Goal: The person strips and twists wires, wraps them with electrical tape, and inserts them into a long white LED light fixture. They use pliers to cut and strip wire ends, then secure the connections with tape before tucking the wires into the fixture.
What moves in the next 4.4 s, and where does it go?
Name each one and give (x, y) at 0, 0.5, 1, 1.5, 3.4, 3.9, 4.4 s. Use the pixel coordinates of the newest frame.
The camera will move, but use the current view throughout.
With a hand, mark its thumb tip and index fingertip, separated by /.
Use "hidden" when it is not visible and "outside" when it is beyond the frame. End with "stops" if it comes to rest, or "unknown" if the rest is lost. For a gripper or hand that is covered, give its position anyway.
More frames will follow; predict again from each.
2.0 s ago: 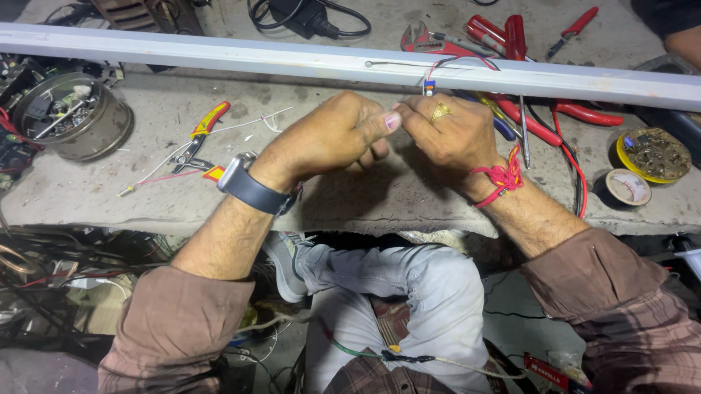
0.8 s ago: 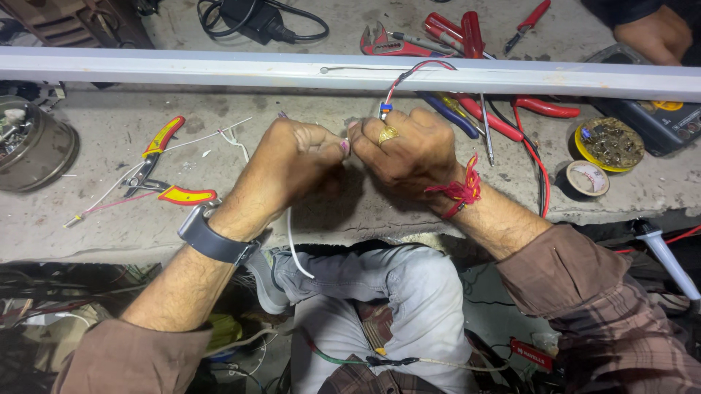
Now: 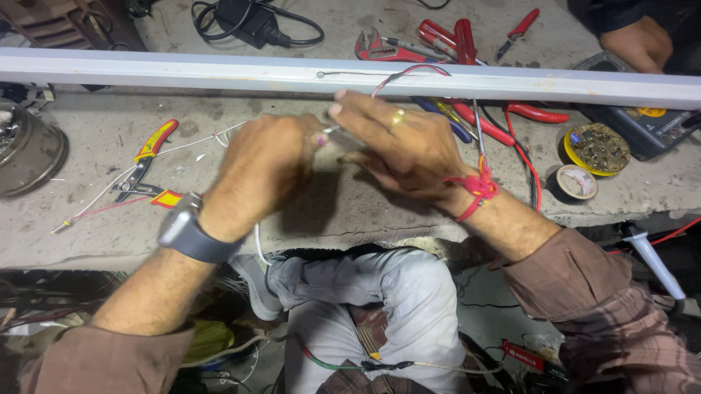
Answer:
long white LED light fixture: (322, 76) (337, 68) (336, 70) (330, 72) (359, 64) (330, 58) (350, 67)
white power cable: (259, 232) (252, 235) (273, 165) (252, 195) (295, 106) (297, 118) (299, 101)
small driver board with blue component and thin wires: (370, 100) (361, 84) (352, 71) (340, 54) hidden hidden hidden
left hand: (311, 139)/(307, 150) (362, 91)/(361, 55) (339, 74)/(355, 71) (339, 77)/(352, 66) (375, 89)/(367, 80) (382, 91)/(378, 88) (369, 68)/(372, 57)
right hand: (354, 147)/(350, 114) (433, 76)/(421, 60) (423, 78)/(421, 54) (418, 87)/(411, 69) (411, 90)/(420, 70) unknown

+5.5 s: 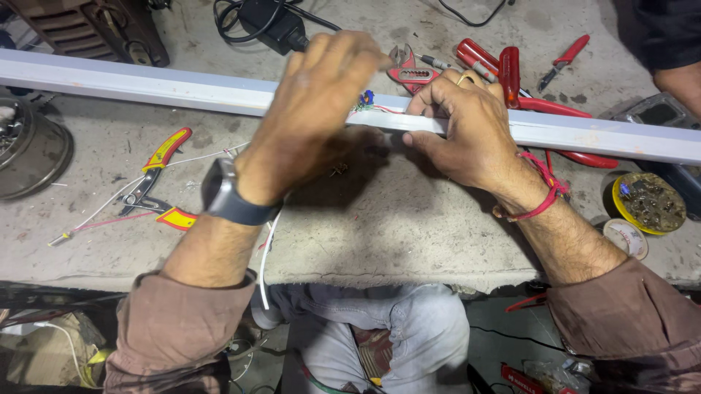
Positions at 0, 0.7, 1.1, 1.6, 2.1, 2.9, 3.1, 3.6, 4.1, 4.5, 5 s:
long white LED light fixture: (334, 106) (347, 108) (350, 107) (354, 105) (356, 107) (360, 105) (356, 105) (343, 105) (345, 106) (347, 105) (337, 106)
white power cable: (272, 230) (291, 208) (306, 199) (300, 213) (310, 199) (312, 203) (304, 209) (288, 202) (303, 208) (306, 202) (338, 110)
small driver board with blue component and thin wires: (365, 101) (380, 104) (388, 112) (386, 110) (383, 108) hidden hidden hidden hidden hidden hidden
left hand: (367, 119)/(378, 68) (366, 112)/(365, 101) (364, 120)/(369, 111) (359, 120)/(377, 104) (361, 110)/(377, 106) (379, 125)/(394, 114) (369, 120)/(387, 109) (350, 108)/(361, 105) (354, 119)/(363, 107) (346, 123)/(369, 88) (316, 110)/(335, 100)

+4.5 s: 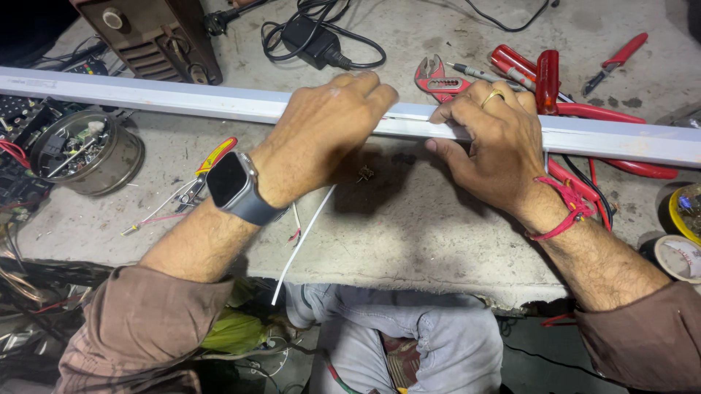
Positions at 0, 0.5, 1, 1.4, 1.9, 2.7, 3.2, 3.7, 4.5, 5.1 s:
white power cable: (321, 206) (354, 121) (364, 119) (373, 118) (365, 122) (284, 108) (224, 98) (254, 96) (329, 24) (243, 57)
left hand: (360, 133)/(381, 100) (333, 120)/(351, 111) (359, 121)/(367, 112) (365, 119)/(366, 113) (343, 118)/(350, 116) (376, 107)/(362, 106) (335, 111)/(344, 95) (355, 117)/(360, 116) (381, 94)/(383, 91) (350, 133)/(353, 83)
right hand: (428, 147)/(440, 125) (421, 142)/(440, 124) (422, 143)/(441, 124) (423, 144)/(440, 125) (422, 148)/(440, 128) (426, 147)/(440, 123) (426, 150)/(439, 110) (425, 144)/(437, 128) (425, 144)/(435, 126) (420, 150)/(442, 98)

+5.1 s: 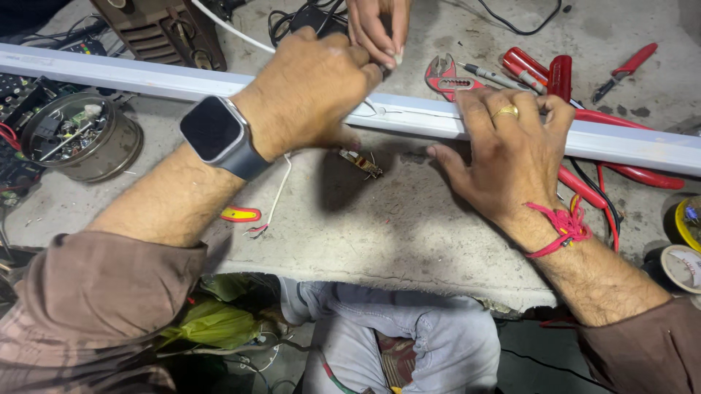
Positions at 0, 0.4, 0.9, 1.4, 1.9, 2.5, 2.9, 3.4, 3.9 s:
long white LED light fixture: (381, 113) (379, 115) (387, 114) (381, 112) (385, 110) (380, 104) (387, 103) (372, 114) (368, 94)
white power cable: (257, 44) (276, 85) (267, 96) (312, 69) (291, 45) (263, 12) (333, 60) (325, 29) (325, 29)
left hand: (363, 129)/(369, 77) (382, 143)/(369, 99) (380, 125)/(381, 101) (409, 122)/(399, 104) (402, 129)/(402, 102) (374, 111)/(363, 93) (308, 50)/(313, 41) (361, 115)/(361, 92) (374, 104)/(370, 69)
right hand: (435, 149)/(461, 97) (432, 151)/(461, 102) (440, 144)/(440, 94) (441, 124)/(447, 100) (451, 121)/(464, 100) (448, 135)/(468, 94) (448, 127)/(464, 99) (451, 144)/(466, 108) (465, 73)/(485, 55)

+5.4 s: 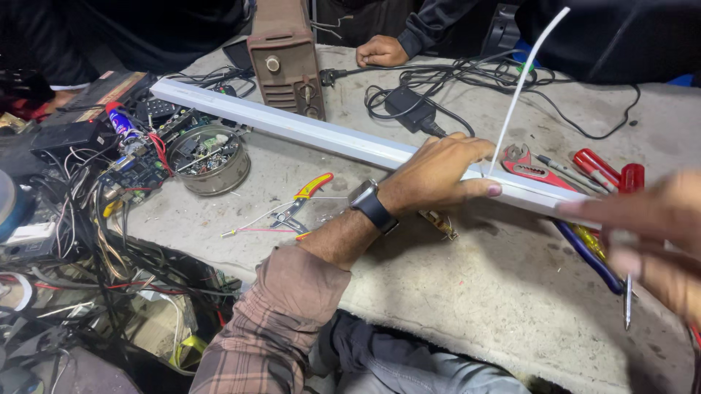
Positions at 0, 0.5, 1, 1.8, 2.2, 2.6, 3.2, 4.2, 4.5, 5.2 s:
long white LED light fixture: (487, 181) (503, 187) (503, 187) (503, 187) (500, 186) (492, 183) (473, 176) stops
white power cable: (520, 84) (552, 96) (589, 92) (608, 106) (578, 127) (556, 127) (576, 117) (558, 123) (537, 125) (542, 121)
small white cable grommet: hidden hidden (694, 70) (586, 111) (500, 173) (491, 180) (483, 177) (481, 179) stops
left hand: (498, 193)/(494, 158) (553, 134)/(564, 93) (601, 104)/(609, 92) (590, 124)/(603, 86) (505, 183)/(510, 167) (477, 195)/(487, 162) (457, 194)/(459, 158) (459, 186)/(471, 166) (460, 179)/(463, 175) (457, 186)/(461, 179)

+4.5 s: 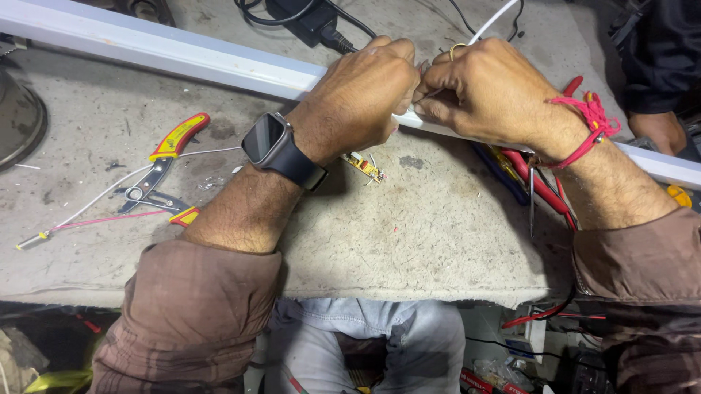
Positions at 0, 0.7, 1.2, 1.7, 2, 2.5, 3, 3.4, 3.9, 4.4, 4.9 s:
long white LED light fixture: (412, 111) (414, 111) (410, 111) (414, 114) (428, 114) (450, 116) (444, 108) (457, 122) (466, 120) (460, 123) (453, 116)
white power cable: (479, 36) (485, 31) (497, 52) (507, 74) (511, 92) (535, 75) (535, 77) (539, 79) (538, 81) (535, 75) (541, 72)
small white cable grommet: (413, 107) (413, 112) (417, 117) (420, 119) hidden hidden hidden hidden (454, 111) (447, 111) (439, 112)
left hand: (390, 108)/(395, 104) (387, 118)/(394, 109) (404, 143)/(391, 86) (401, 110)/(395, 88) (408, 113)/(398, 106) (416, 112)/(410, 109) (446, 101)/(446, 95) (429, 128)/(449, 109) (432, 127)/(431, 117) (439, 123)/(438, 114) (433, 133)/(443, 115)
right hand: (424, 112)/(429, 97) (425, 116)/(423, 108) (431, 130)/(436, 119) (433, 133)/(440, 125) (431, 129)/(446, 128) (443, 129)/(448, 119) (451, 125)/(449, 109) (453, 129)/(453, 113) (459, 119)/(454, 105) (452, 122)/(455, 116) (449, 117)/(464, 115)

